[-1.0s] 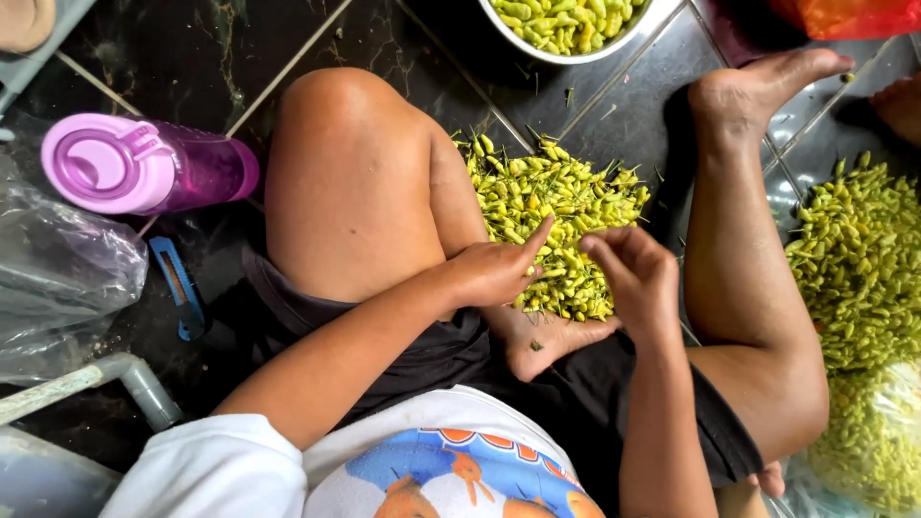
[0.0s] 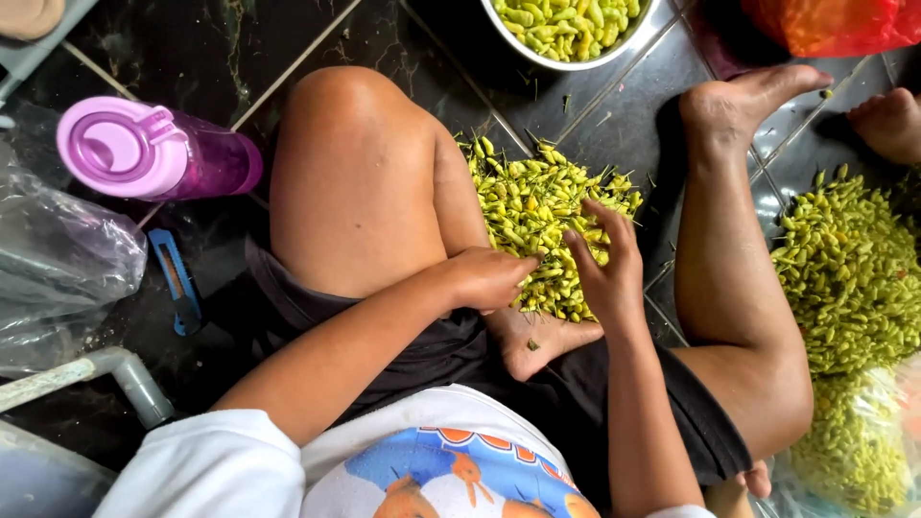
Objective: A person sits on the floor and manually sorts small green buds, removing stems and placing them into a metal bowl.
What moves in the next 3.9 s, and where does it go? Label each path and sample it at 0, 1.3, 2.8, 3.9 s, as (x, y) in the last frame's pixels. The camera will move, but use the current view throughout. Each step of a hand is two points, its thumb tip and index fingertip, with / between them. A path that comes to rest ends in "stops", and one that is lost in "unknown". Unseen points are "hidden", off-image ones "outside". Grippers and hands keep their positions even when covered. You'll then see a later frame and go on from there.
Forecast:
left hand: (521, 287)/(530, 275) (515, 293)/(531, 272) (525, 286)/(526, 299) (521, 291)/(519, 303)
right hand: (565, 230)/(577, 211) (533, 284)/(540, 273) (553, 280)/(546, 276) (570, 264)/(564, 266)

